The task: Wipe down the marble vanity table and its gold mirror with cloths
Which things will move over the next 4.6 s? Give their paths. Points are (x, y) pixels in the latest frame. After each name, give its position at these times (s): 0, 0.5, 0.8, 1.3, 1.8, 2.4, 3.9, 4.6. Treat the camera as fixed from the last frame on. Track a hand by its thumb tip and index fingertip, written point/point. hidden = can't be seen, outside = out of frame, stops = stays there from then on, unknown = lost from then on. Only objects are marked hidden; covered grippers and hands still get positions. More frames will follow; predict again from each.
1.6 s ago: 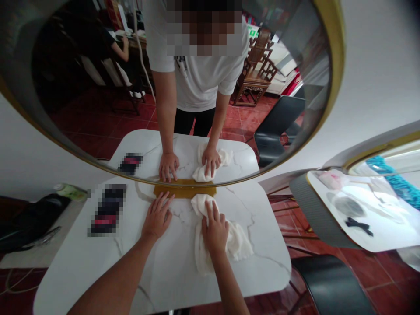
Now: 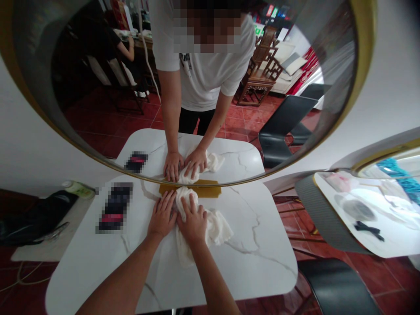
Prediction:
white cloth: (201, 225) (223, 229) (216, 228) (207, 228) (222, 230) (212, 229) (218, 229) (215, 229)
right hand: (182, 214)/(185, 197) (207, 214)/(209, 197) (201, 216)/(202, 198) (192, 215)/(194, 197) (207, 214)/(209, 197) (197, 215)/(200, 197) (204, 215)/(207, 198) (201, 214)/(204, 197)

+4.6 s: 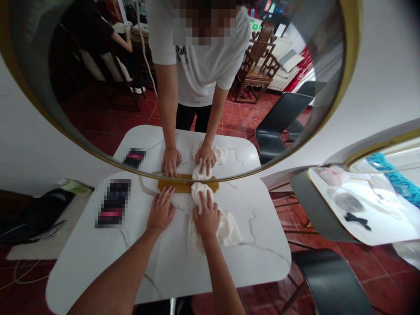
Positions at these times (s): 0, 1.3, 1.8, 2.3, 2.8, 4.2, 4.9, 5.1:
white cloth: (213, 222) (224, 223) (202, 219) (221, 223) (214, 221) (207, 219) (218, 221) (225, 221)
right hand: (200, 208)/(202, 191) (211, 207)/(213, 192) (187, 209)/(189, 192) (206, 208)/(208, 191) (200, 208)/(202, 191) (192, 208)/(194, 190) (205, 207)/(207, 190) (212, 206)/(215, 191)

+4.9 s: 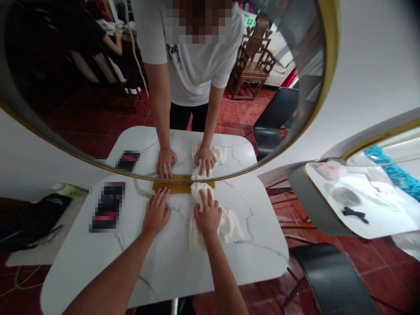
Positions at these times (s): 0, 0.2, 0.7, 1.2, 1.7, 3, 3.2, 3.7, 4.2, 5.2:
white cloth: (214, 220) (220, 221) (199, 219) (204, 220) (222, 220) (222, 218) (222, 211) (221, 221) (221, 217) (221, 228)
right hand: (200, 207)/(202, 190) (208, 206)/(210, 190) (183, 209)/(185, 191) (189, 209)/(189, 192) (208, 205)/(210, 189) (209, 203)/(211, 186) (208, 196)/(212, 179) (208, 207)/(211, 189) (208, 204)/(211, 186) (208, 214)/(210, 195)

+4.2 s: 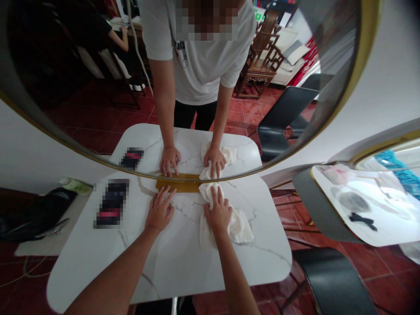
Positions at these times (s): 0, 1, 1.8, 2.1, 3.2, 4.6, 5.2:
white cloth: (224, 219) (223, 230) (216, 223) (192, 222) (160, 214) (159, 213) (157, 223)
left hand: (171, 205)/(176, 190) (171, 205)/(176, 190) (171, 205)/(175, 190) (169, 205)/(171, 190) (166, 200)/(163, 184) (166, 195)/(164, 179) (166, 206)/(164, 189)
right hand: (211, 204)/(215, 187) (211, 215)/(213, 196) (204, 208)/(208, 190) (178, 208)/(183, 190) (194, 207)/(195, 191) (195, 206)/(202, 190) (195, 207)/(202, 190)

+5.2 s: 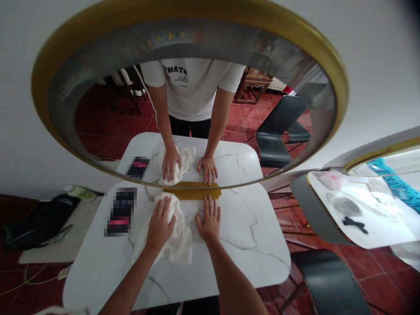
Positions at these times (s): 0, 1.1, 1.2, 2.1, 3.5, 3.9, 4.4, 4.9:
white cloth: (167, 231) (168, 229) (168, 223) (169, 230) (169, 222) (171, 230) (169, 222) (170, 235)
left hand: (173, 214)/(172, 198) (175, 212)/(167, 197) (175, 208)/(167, 193) (176, 214)/(169, 198) (175, 202)/(170, 189) (178, 214)/(174, 200) (175, 204)/(172, 190) (178, 219)/(174, 203)

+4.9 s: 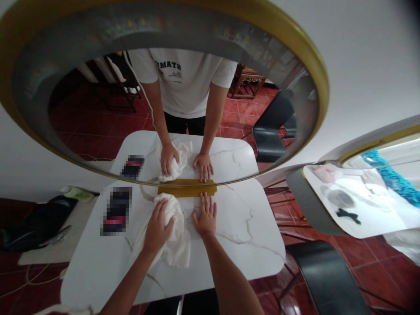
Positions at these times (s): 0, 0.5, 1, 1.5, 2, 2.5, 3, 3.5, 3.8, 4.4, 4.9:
white cloth: (165, 232) (165, 220) (165, 231) (164, 224) (165, 226) (177, 227) (165, 227) (173, 226) (178, 227) (164, 227) (176, 227)
left hand: (173, 216)/(169, 201) (171, 203)/(167, 190) (172, 215)/(168, 200) (170, 208)/(165, 193) (172, 209)/(168, 195) (190, 211)/(189, 195) (175, 210)/(172, 195) (184, 212)/(183, 196) (190, 212)/(189, 196) (174, 211)/(170, 196) (188, 212)/(187, 196)

